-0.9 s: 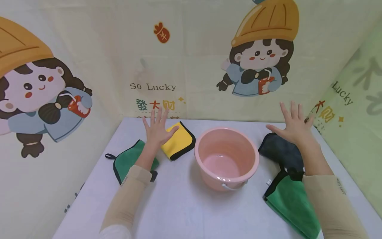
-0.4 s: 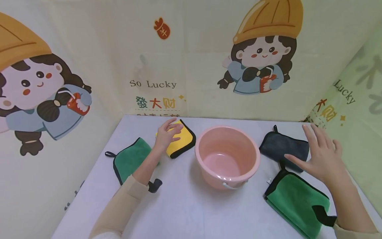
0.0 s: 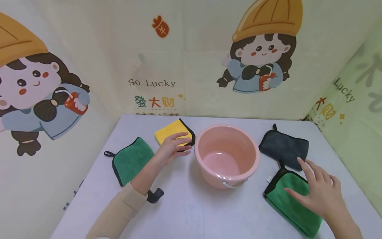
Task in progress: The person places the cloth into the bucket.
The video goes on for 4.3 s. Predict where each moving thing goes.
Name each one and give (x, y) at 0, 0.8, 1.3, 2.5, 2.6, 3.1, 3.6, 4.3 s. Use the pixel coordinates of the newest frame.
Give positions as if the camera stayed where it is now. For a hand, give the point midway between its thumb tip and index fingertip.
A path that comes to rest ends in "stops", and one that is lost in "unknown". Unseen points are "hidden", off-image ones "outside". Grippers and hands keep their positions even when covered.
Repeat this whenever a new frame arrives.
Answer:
green cloth with black trim: (294, 200) (294, 200) (297, 198) (294, 165) (293, 159) (268, 142) (242, 141) (226, 144)
left hand: (188, 136) (196, 145) stops
right hand: (294, 177) (285, 197) (289, 201) (294, 163) (290, 157) (265, 142) (237, 148) (218, 159)

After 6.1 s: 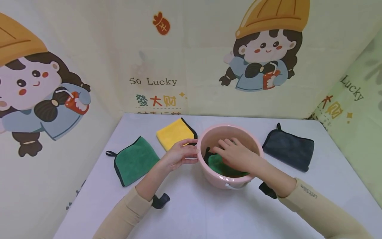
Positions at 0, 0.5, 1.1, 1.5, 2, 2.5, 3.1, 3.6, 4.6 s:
dark gray cloth: (289, 148) (289, 148) (289, 148) (287, 145) (288, 145) (289, 144) (290, 136) (282, 124) (231, 147)
right hand: (218, 157) (274, 121) (289, 147) (289, 152) (291, 152) (292, 151) (296, 140) (289, 127) (241, 153)

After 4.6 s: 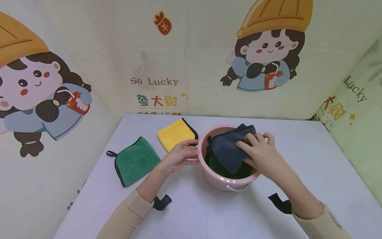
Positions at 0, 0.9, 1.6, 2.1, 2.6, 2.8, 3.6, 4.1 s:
dark gray cloth: (233, 148) (225, 152) (226, 155) stops
left hand: (199, 146) (199, 146) (199, 146) (199, 146) (199, 146) (199, 146) (151, 158) (142, 164)
right hand: (242, 154) (227, 157) (228, 162) (267, 128) (264, 148) stops

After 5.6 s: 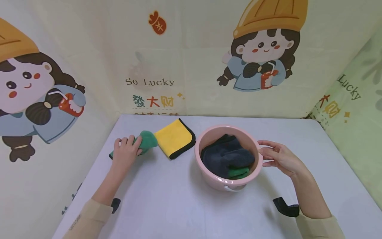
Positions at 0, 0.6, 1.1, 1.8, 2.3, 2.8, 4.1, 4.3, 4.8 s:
green cloth with black trim: (137, 145) (171, 126) (206, 131) (228, 149) (228, 152) (227, 155) stops
left hand: (140, 145) (174, 127) (211, 131) (236, 156) (237, 163) (235, 168) (182, 132) (181, 138) (182, 143)

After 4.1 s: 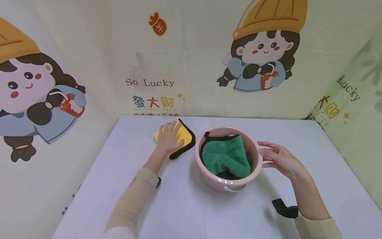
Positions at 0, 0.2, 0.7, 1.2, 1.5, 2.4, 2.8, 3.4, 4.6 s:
yellow cloth with black trim: (175, 139) (175, 139) (175, 137) (174, 136) (174, 136) (179, 116) (198, 116) (222, 135) hidden
left hand: (182, 132) (181, 138) (182, 143) (181, 142) (180, 141) (181, 119) (197, 122) (221, 141) unknown

